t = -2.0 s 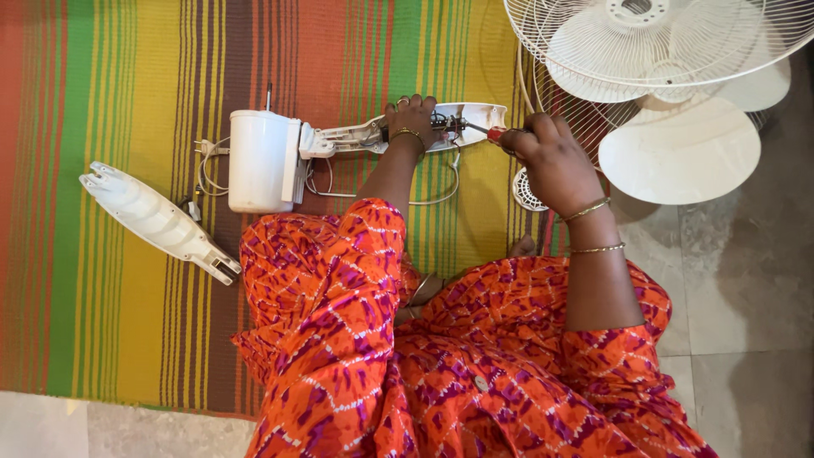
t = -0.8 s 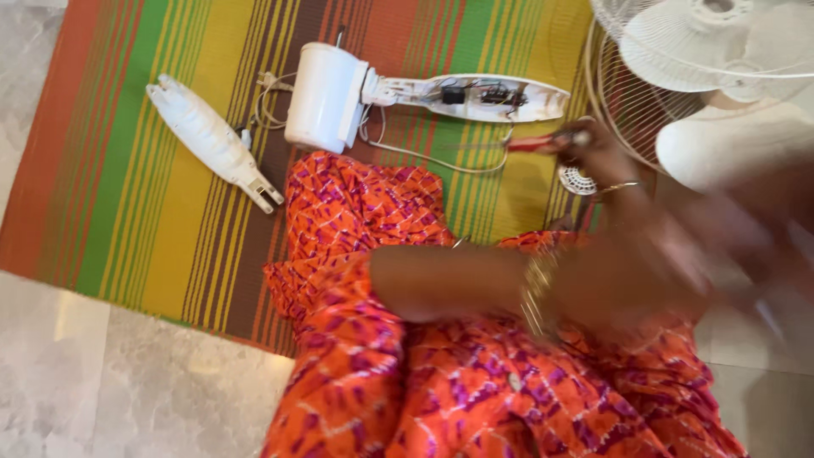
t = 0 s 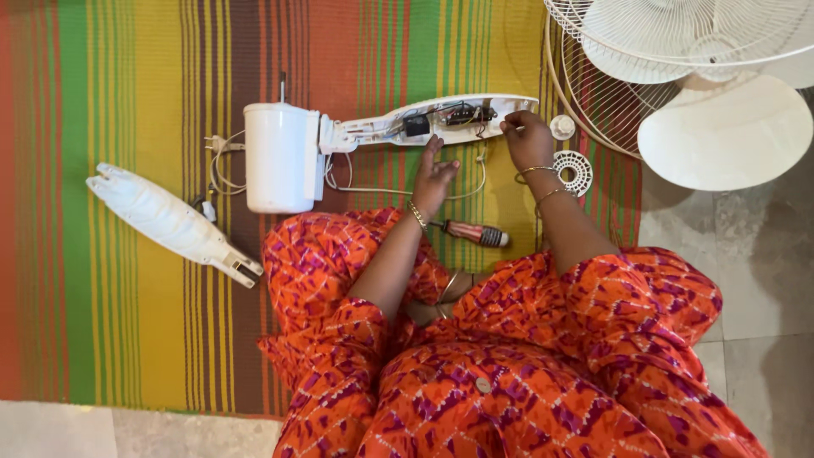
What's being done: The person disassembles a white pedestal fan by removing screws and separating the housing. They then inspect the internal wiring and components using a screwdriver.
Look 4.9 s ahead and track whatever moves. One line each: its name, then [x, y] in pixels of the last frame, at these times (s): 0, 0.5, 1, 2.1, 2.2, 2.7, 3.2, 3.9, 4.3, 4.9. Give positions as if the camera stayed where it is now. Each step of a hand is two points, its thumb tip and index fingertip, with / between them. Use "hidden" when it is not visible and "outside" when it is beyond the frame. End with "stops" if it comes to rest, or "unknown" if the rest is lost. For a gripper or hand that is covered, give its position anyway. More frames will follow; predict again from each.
white fan motor and neck body: [369, 131] [364, 84] [361, 71] [361, 75] [361, 74] [366, 61] [377, 100] [373, 111] stops
left hand: [453, 162]/[437, 136] [435, 125]/[434, 111] [429, 124]/[432, 114] [433, 125]/[435, 118] [433, 124]/[434, 118] [449, 110]/[441, 98] [482, 99]/[451, 111] [483, 103]/[464, 111] [482, 104]/[463, 99] [482, 108]/[477, 112]
right hand: [504, 123]/[510, 118] [489, 110]/[495, 108] [486, 116]/[491, 114] [486, 116]/[494, 119] [488, 115]/[495, 117] [480, 110]/[489, 73] [484, 141]/[487, 88] [479, 146]/[484, 91] stops

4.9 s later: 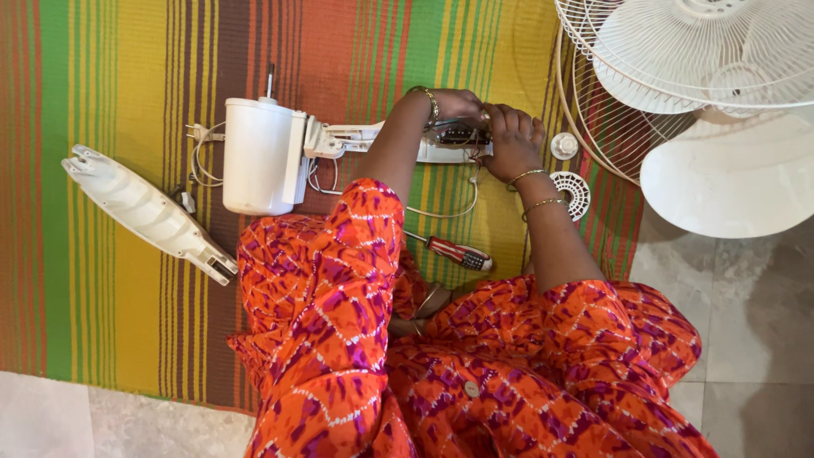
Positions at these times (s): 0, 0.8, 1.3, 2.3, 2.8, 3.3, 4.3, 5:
left hand: [487, 120]/[482, 118] [491, 120]/[477, 108] [491, 123]/[470, 114] [497, 123]/[455, 108] [483, 117]/[433, 138] [485, 113]/[454, 130] [475, 93]/[460, 111] [412, 202]/[415, 187]
right hand: [477, 164]/[490, 105] [478, 165]/[490, 108] [477, 165]/[493, 104] [476, 164]/[498, 103] [480, 164]/[496, 103] [481, 163]/[496, 106] [478, 140]/[478, 117] [484, 130]/[484, 86]

